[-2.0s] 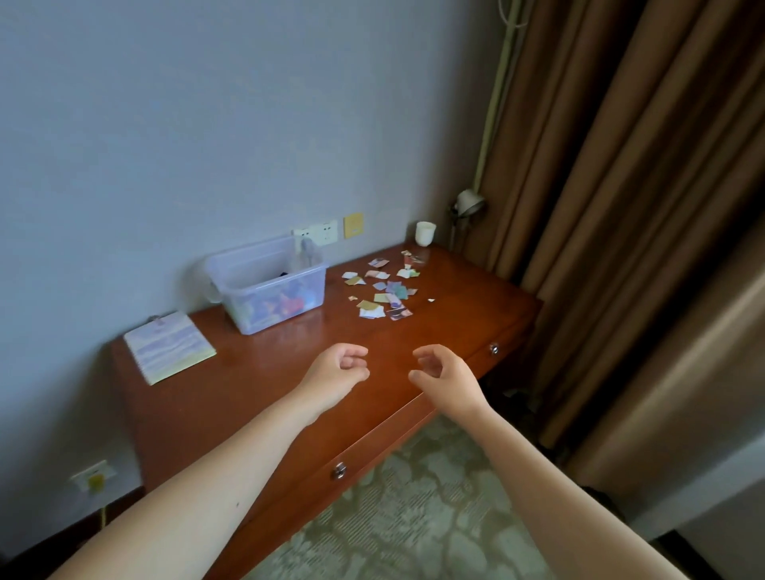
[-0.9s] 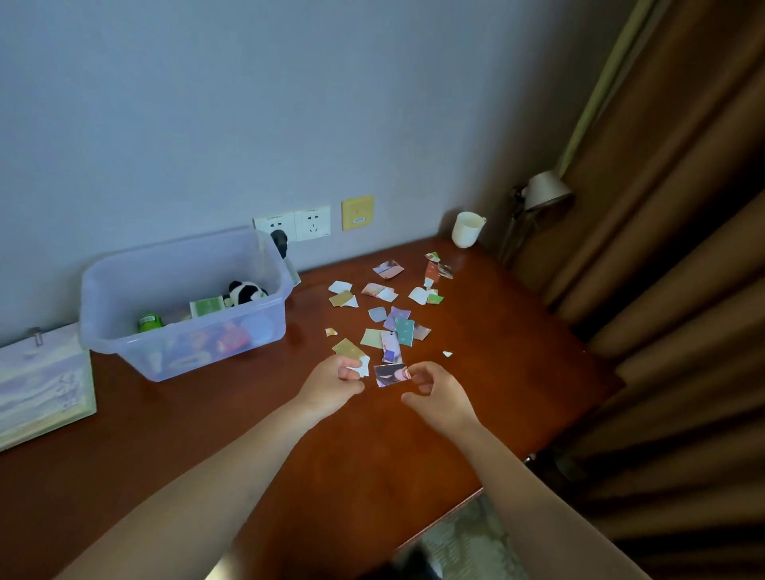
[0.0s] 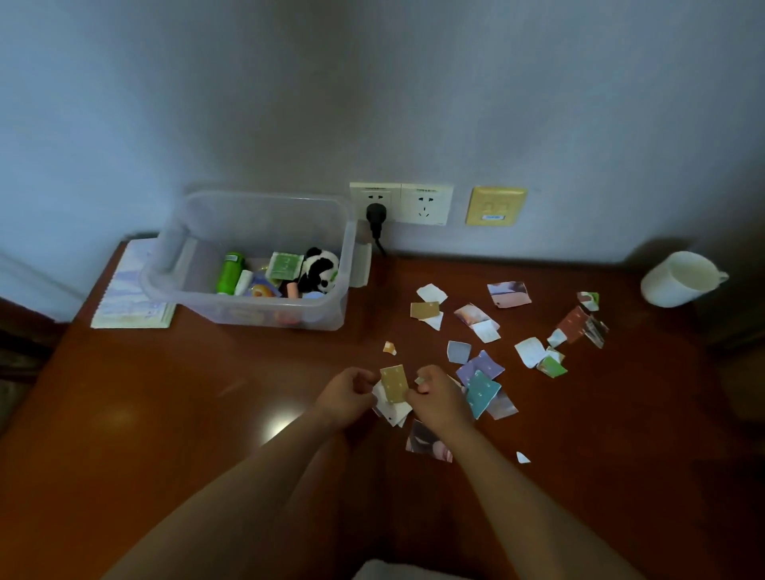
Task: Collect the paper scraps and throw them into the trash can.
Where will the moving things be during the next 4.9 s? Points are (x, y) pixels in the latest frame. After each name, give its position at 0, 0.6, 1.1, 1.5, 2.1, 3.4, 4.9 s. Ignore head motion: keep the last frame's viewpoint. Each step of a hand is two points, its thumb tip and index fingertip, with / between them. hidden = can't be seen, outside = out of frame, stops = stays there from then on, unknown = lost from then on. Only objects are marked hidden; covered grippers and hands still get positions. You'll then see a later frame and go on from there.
bunch of white and purple paper scraps: (392, 407) (392, 407) (394, 401) (367, 405) (423, 428) (379, 363) (399, 336)
bunch of tan and white paper scraps: (394, 383) (399, 379) (413, 369) (451, 407) (465, 414) (446, 377) (455, 345)
left hand: (370, 402)/(372, 383) (369, 382)/(374, 373) (378, 382)/(385, 380) (385, 360)/(382, 397) (431, 452)/(426, 416) (384, 371)/(395, 351) (410, 328)/(411, 326)
right hand: (406, 387)/(416, 372) (406, 376)/(409, 375) (415, 372)/(415, 364) (452, 380)/(433, 398) (446, 416)/(458, 408) (433, 374)/(442, 363) (447, 348)/(471, 342)

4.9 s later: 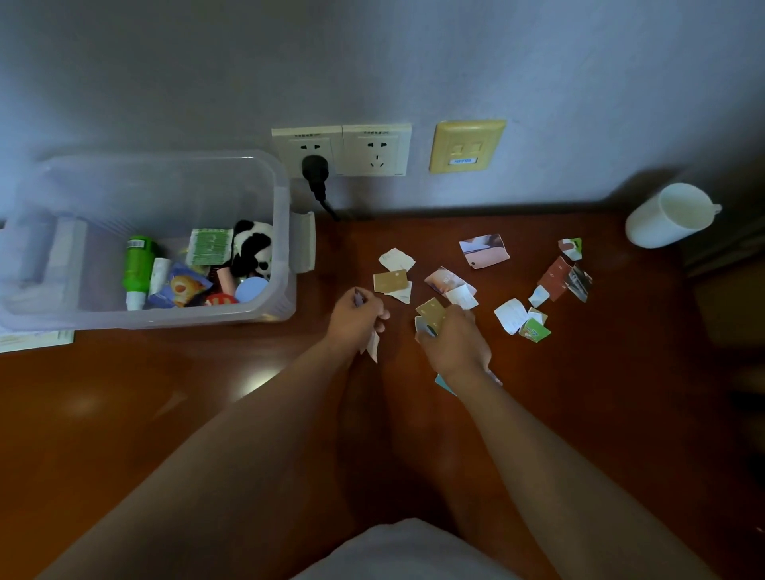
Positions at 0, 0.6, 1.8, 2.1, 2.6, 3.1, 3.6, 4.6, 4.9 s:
bunch of white and purple paper scraps: (365, 317) (388, 282) (399, 300) (400, 308) (348, 379) (174, 549) outside outside outside
bunch of tan and white paper scraps: (429, 319) (435, 294) (421, 260) (436, 277) (412, 369) (247, 524) outside outside outside
left hand: (376, 308)/(376, 307) (410, 294)/(389, 266) (398, 310)/(395, 288) (401, 300)/(386, 300) (351, 375)/(346, 393) (175, 552)/(187, 554) outside outside outside
right hand: (420, 325)/(447, 313) (425, 301)/(423, 287) (414, 262)/(421, 269) (429, 277)/(432, 284) (400, 370)/(407, 383) (238, 520)/(263, 537) outside outside outside

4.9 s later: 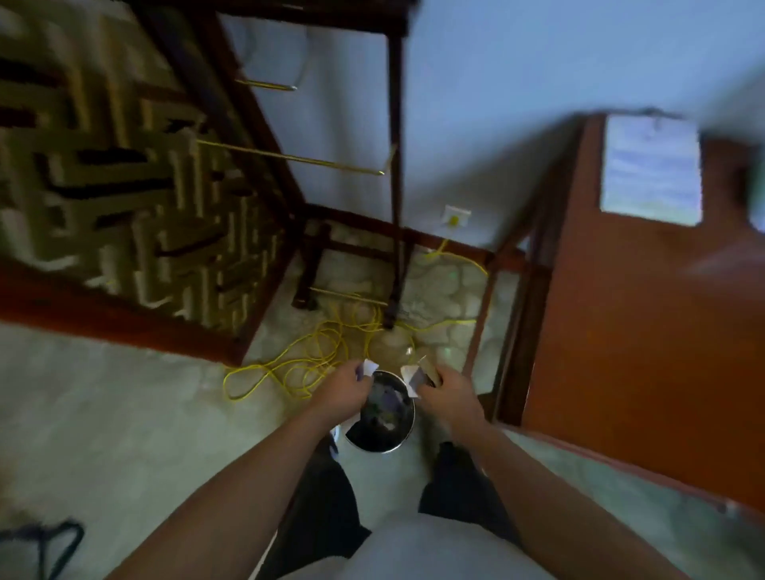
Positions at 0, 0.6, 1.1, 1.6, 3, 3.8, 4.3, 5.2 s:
bunch of white and purple paper scraps: (367, 370) (366, 381) (376, 394) (386, 385) hidden hidden hidden hidden
bunch of tan and white paper scraps: (418, 375) (386, 401) (390, 402) (377, 407) hidden hidden hidden hidden
left hand: (369, 377)/(365, 381) (367, 388)/(360, 392) (386, 392)/(376, 402) (380, 373)/(375, 383) (371, 401)/(368, 408) outside outside outside
right hand: (414, 377)/(419, 381) (383, 403)/(385, 413) (387, 403)/(386, 406) (385, 395)/(384, 400) (405, 433)/(402, 430) outside outside outside

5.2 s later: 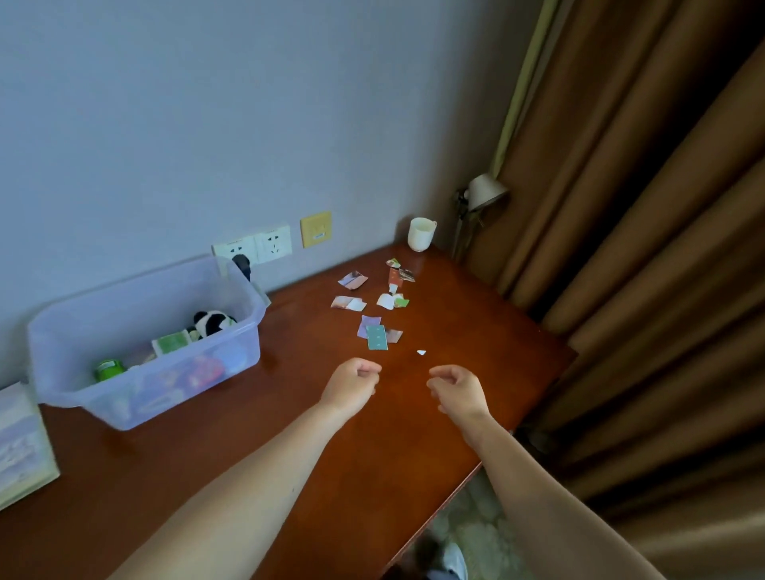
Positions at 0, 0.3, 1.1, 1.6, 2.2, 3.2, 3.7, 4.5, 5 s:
bunch of purple, teal and pink paper scraps: (374, 332) (374, 332) (374, 332) (374, 325) (372, 335) (357, 304) (351, 305) (364, 305) (374, 298)
bunch of white, green and red paper scraps: (392, 300) (392, 300) (392, 300) (392, 300) (392, 300) (392, 304) (384, 309) (407, 301) (410, 298)
left hand: (373, 370)/(380, 365) (385, 343)/(384, 342) (409, 356)/(408, 353) (389, 331)/(385, 329) (379, 331)/(358, 325) (348, 276)/(371, 283) (358, 305)/(341, 290) (371, 295)/(371, 294) (383, 293)/(388, 288)
right hand: (432, 379)/(430, 367) (429, 350)/(425, 338) (422, 348)/(416, 346) (414, 323)/(412, 321) (392, 329)/(385, 324) (393, 285)/(388, 289) (381, 299)/(386, 288) (407, 285)/(401, 286) (409, 289)/(404, 286)

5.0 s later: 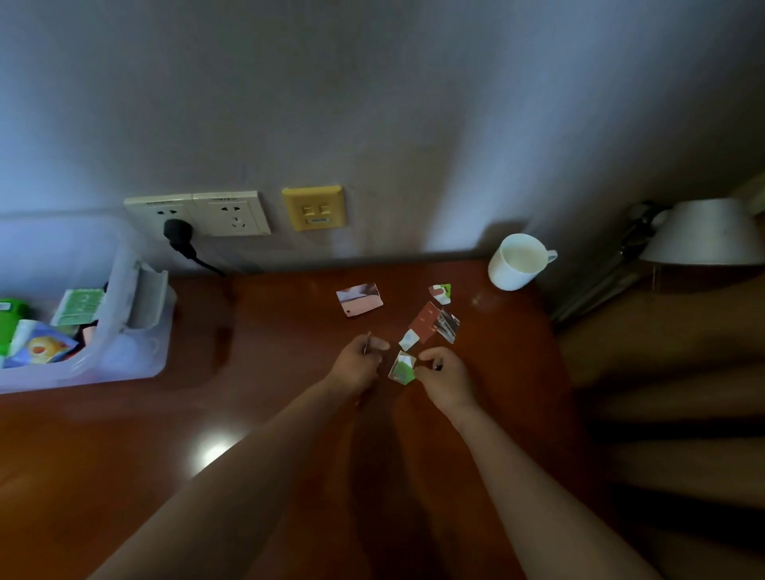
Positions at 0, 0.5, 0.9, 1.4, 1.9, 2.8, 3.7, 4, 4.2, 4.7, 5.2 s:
bunch of purple, teal and pink paper scraps: (366, 349) (375, 345) (401, 333) (408, 333) (398, 315) (393, 292) (358, 292) (361, 302) (354, 329) (271, 403) outside
bunch of white, green and red paper scraps: (433, 365) (407, 368) (445, 355) (447, 324) (444, 325) (444, 295) (399, 304) (405, 324) (408, 339) (348, 410) outside
left hand: (372, 356)/(386, 350) (379, 349)/(388, 353) (413, 344)/(399, 330) (417, 340)/(406, 332) (415, 319)/(415, 310) (402, 291)/(399, 295) (374, 297)/(348, 282) (368, 304)/(346, 297) (360, 322)/(351, 338) (272, 405)/(283, 414) outside
right hand: (419, 367)/(418, 356) (403, 366)/(409, 361) (446, 346)/(443, 334) (444, 320)/(450, 318) (448, 320)/(455, 327) (440, 286)/(454, 279) (393, 289)/(397, 286) (393, 309)/(400, 305) (393, 324)/(402, 324) (332, 422)/(330, 399) outside

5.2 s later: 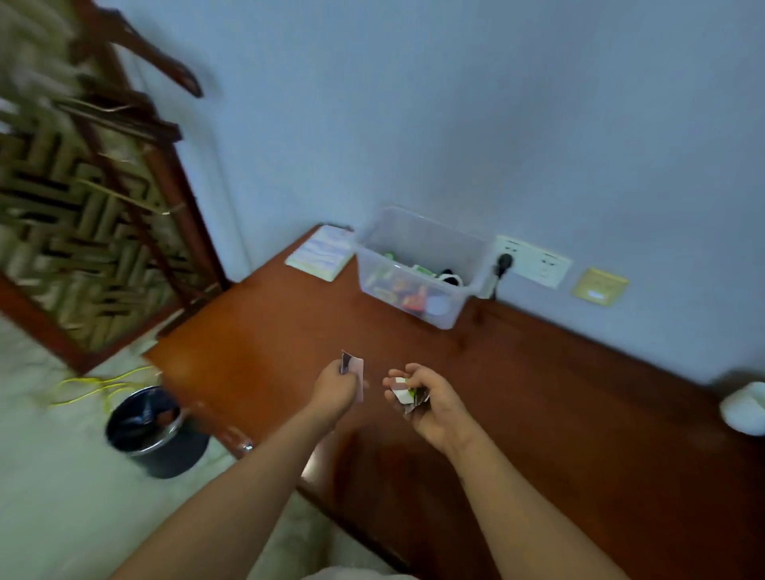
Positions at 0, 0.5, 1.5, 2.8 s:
bunch of purple, teal and pink paper scraps: (353, 371) (55, 425) (43, 292) (152, 392)
bunch of white, green and red paper scraps: (410, 395) (134, 421) (100, 305) (151, 415)
left hand: (354, 366)/(362, 376) (57, 411)/(76, 427) (57, 286)/(47, 302) (156, 397)/(146, 398)
right hand: (405, 390)/(405, 371) (131, 421)/(125, 398) (91, 303)/(87, 288) (142, 410)/(153, 406)

